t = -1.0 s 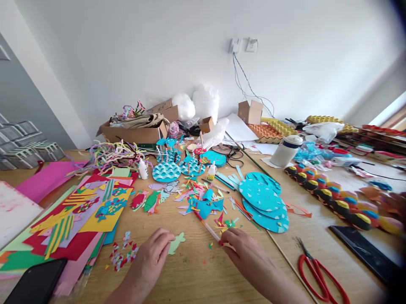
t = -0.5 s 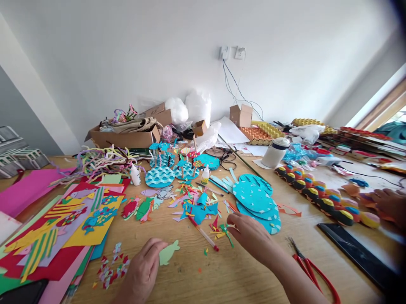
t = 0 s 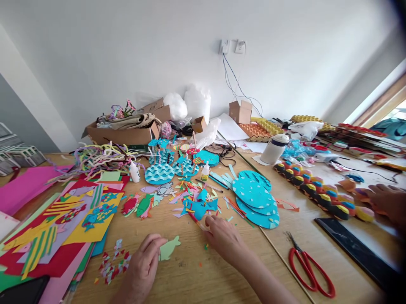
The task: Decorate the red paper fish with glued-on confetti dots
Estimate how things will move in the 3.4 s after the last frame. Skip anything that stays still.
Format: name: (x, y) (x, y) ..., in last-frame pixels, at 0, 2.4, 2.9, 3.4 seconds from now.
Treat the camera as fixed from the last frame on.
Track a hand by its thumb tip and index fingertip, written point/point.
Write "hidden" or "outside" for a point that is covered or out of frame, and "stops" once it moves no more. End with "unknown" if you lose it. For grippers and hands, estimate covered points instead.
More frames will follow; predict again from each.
red pen with translucent barrel: (197, 223) (231, 119) (187, 128) (157, 150)
right hand: (209, 231)/(206, 230) (228, 126)/(231, 119) (188, 137)/(186, 127) (164, 167)/(162, 157)

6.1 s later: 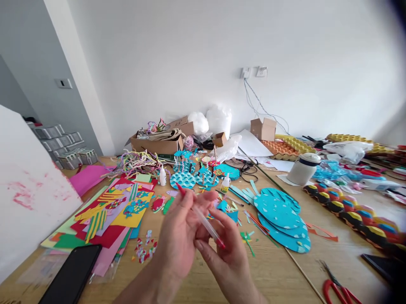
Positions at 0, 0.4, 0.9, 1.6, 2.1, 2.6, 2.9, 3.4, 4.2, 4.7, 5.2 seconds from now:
red pen with translucent barrel: (202, 217) (234, 239) (228, 232) (223, 225) (225, 221) (234, 219) (237, 218) (236, 218) (234, 219) stops
left hand: (189, 189)/(196, 195) (193, 236)/(200, 232) (182, 275)/(189, 252) (182, 271)/(192, 251) (187, 256)/(199, 257) (212, 298)/(223, 271) (213, 284)/(222, 263) (219, 287)/(227, 271) (216, 267)/(218, 270) (219, 265)/(220, 272) (168, 228)/(167, 233)
right hand: (199, 239)/(208, 211) (224, 238)/(215, 227) unknown

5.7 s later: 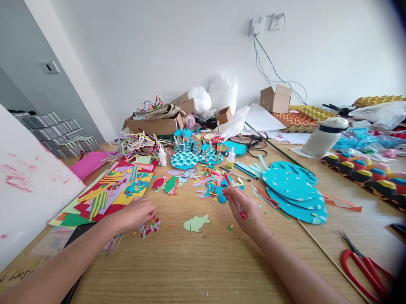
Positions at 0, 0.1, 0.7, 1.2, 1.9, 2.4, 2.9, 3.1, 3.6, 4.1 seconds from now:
left hand: (150, 214)/(150, 220) (150, 215)/(149, 220) (150, 214)/(151, 220) (181, 217)/(187, 219) (177, 216)/(181, 215) (177, 212)/(180, 212) (176, 212)/(183, 210) (176, 213)/(184, 210) (177, 212)/(187, 211) (174, 210)/(185, 208)

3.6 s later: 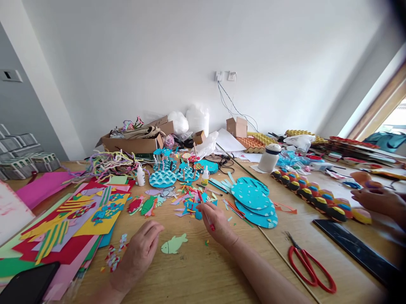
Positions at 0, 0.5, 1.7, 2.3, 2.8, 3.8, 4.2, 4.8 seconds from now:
light green paper fish: (174, 244) (174, 244) (174, 244) (174, 244) (174, 244) (174, 244) (174, 244) (184, 237)
red pen with translucent barrel: (206, 210) (204, 208) (201, 213) (209, 223) (216, 237) (205, 242) (201, 245) (203, 241)
left hand: (155, 232)/(166, 230) (152, 230)/(163, 227) (150, 233)/(161, 229) (160, 286)/(173, 250) (174, 282)/(183, 247) (172, 276)/(179, 252) (171, 277)/(178, 253) (175, 284)/(187, 259)
right hand: (204, 211)/(196, 210) (202, 210)/(195, 209) (197, 212)/(189, 211) (196, 220)/(190, 219) (206, 234)/(200, 233) (193, 236)/(188, 236) (191, 243)/(186, 236) (195, 241)/(189, 235)

